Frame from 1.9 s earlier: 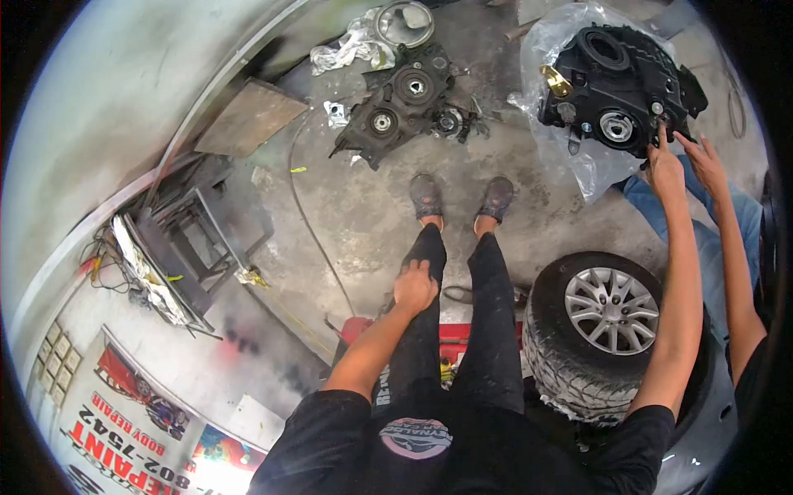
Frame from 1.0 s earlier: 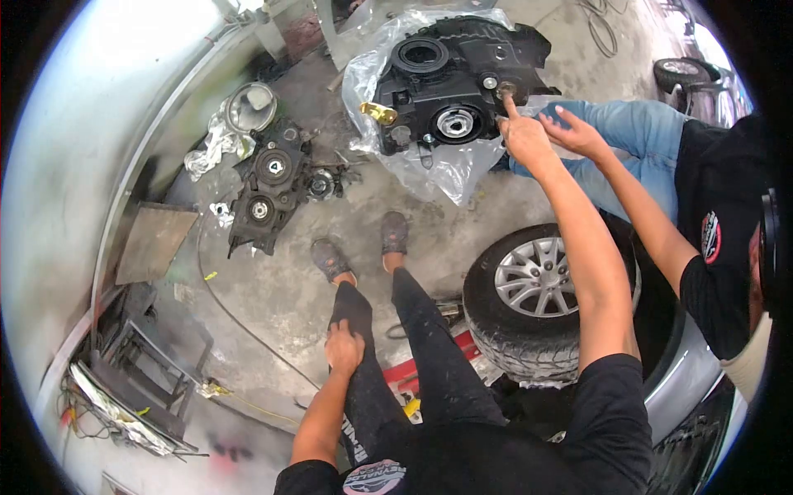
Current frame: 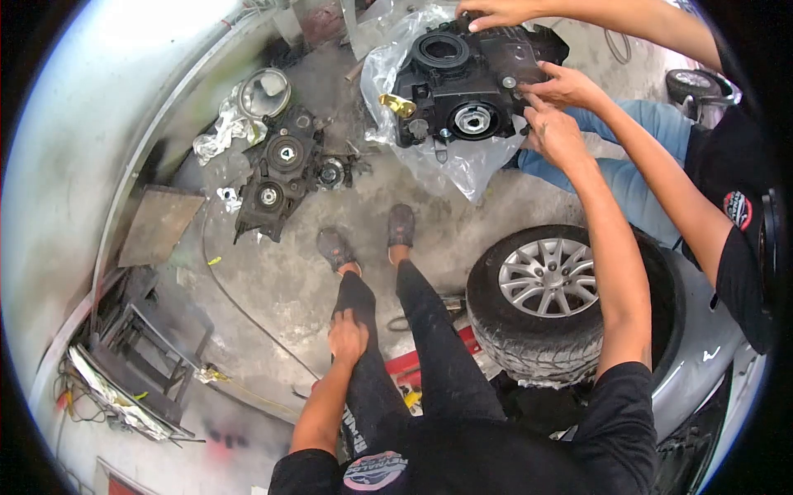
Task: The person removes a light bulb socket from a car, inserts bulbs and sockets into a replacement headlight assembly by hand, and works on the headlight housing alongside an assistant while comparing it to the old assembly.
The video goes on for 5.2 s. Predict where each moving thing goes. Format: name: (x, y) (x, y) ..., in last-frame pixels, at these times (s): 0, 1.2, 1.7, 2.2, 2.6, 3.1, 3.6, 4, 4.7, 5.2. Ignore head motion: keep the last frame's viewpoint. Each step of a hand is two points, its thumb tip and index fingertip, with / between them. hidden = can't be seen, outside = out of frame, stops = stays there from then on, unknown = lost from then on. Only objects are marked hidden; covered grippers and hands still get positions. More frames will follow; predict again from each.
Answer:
black replacement headlight assembly with brass bracket: (471, 79) (533, 83) (564, 90) (565, 94) (571, 109) (560, 118) (559, 130) (546, 126) (485, 110) (475, 92)
small black bulb socket: hidden (567, 163) (575, 170) (577, 171) (575, 181) (570, 184) (577, 203) (597, 194) (542, 150) (555, 177)
left hand: (361, 323)/(350, 311) (358, 327)/(348, 314) (356, 331)/(347, 318) (360, 331)/(348, 317) (400, 348)/(392, 329) (409, 415)/(412, 399) (424, 426)/(417, 421) (404, 419)/(403, 411) (442, 191)/(409, 148) (406, 134)/(408, 126)
right hand: (538, 129)/(536, 119) (574, 168)/(579, 152) (584, 179)/(590, 165) (586, 179)/(586, 162) (582, 189)/(584, 177) (577, 194)/(580, 183) (580, 210)/(591, 189) (590, 197)/(594, 190) (551, 157)/(557, 149) (563, 190)/(559, 174)

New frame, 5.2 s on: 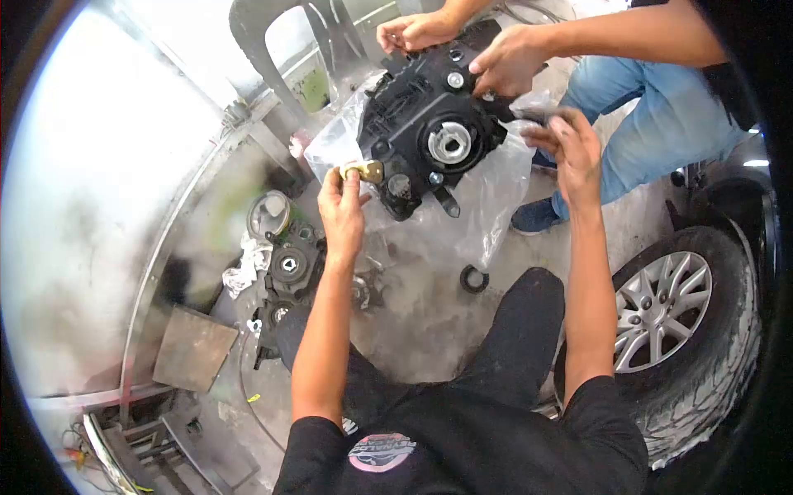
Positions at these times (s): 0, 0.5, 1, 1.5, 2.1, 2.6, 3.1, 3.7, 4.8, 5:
small black bulb socket: (535, 116) (488, 263) (472, 290) (469, 283) (464, 283) (468, 283) (459, 283) (445, 286) stops
left hand: (353, 171)/(358, 168) (353, 181)/(351, 162) (302, 331)/(288, 322) (297, 303)/(281, 290) (330, 241)/(307, 237) (342, 303)/(332, 295) (343, 339)/(335, 333) (335, 343)/(305, 327) (323, 341)/(303, 325) (321, 341)/(303, 326)
right hand: (554, 121)/(541, 113) (490, 251)/(487, 249) (474, 286)/(476, 283) (471, 285)/(470, 281) (465, 282)/(463, 277) (468, 283)/(468, 277) (459, 286)/(460, 278) (448, 287)/(452, 282) (449, 295)/(449, 286) (449, 293)/(446, 283)

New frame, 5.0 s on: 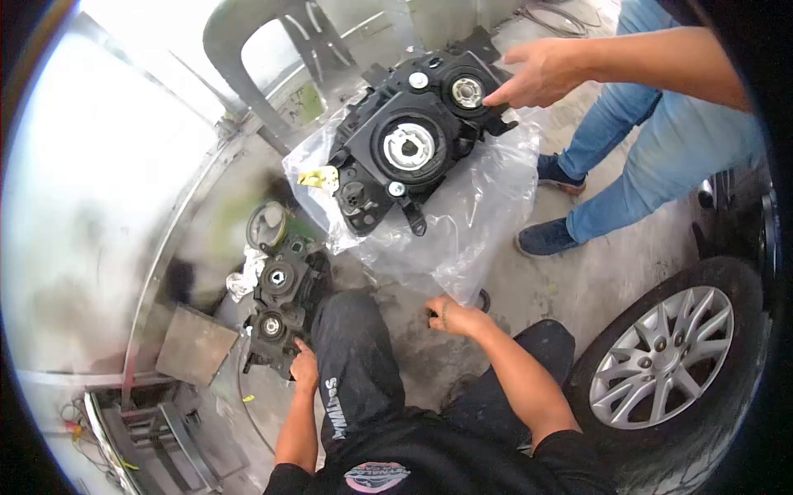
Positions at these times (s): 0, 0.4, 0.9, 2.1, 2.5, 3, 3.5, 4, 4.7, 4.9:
black replacement headlight assembly with brass bracket: (419, 131) (419, 131) (421, 125) (430, 125) (430, 126) (430, 127) (443, 129) (447, 132) (464, 140) (464, 142)
small black bulb socket: (432, 314) (428, 322) (463, 35) (427, 55) (430, 55) (433, 56) (450, 57) (469, 61) (483, 66) (480, 66)
left hand: (308, 354)/(292, 337) (316, 351)/(296, 338) (400, 167)/(365, 112) (419, 164)/(381, 102) unknown
right hand: (432, 323)/(432, 310) (429, 330)/(428, 320) (455, 57)/(456, 25) (427, 48)/(418, 41) (428, 54)/(419, 46) (435, 57)/(430, 49) (456, 60)/(453, 51) (477, 67)/(472, 59) (523, 100)/(501, 85) (510, 104)/(502, 83)

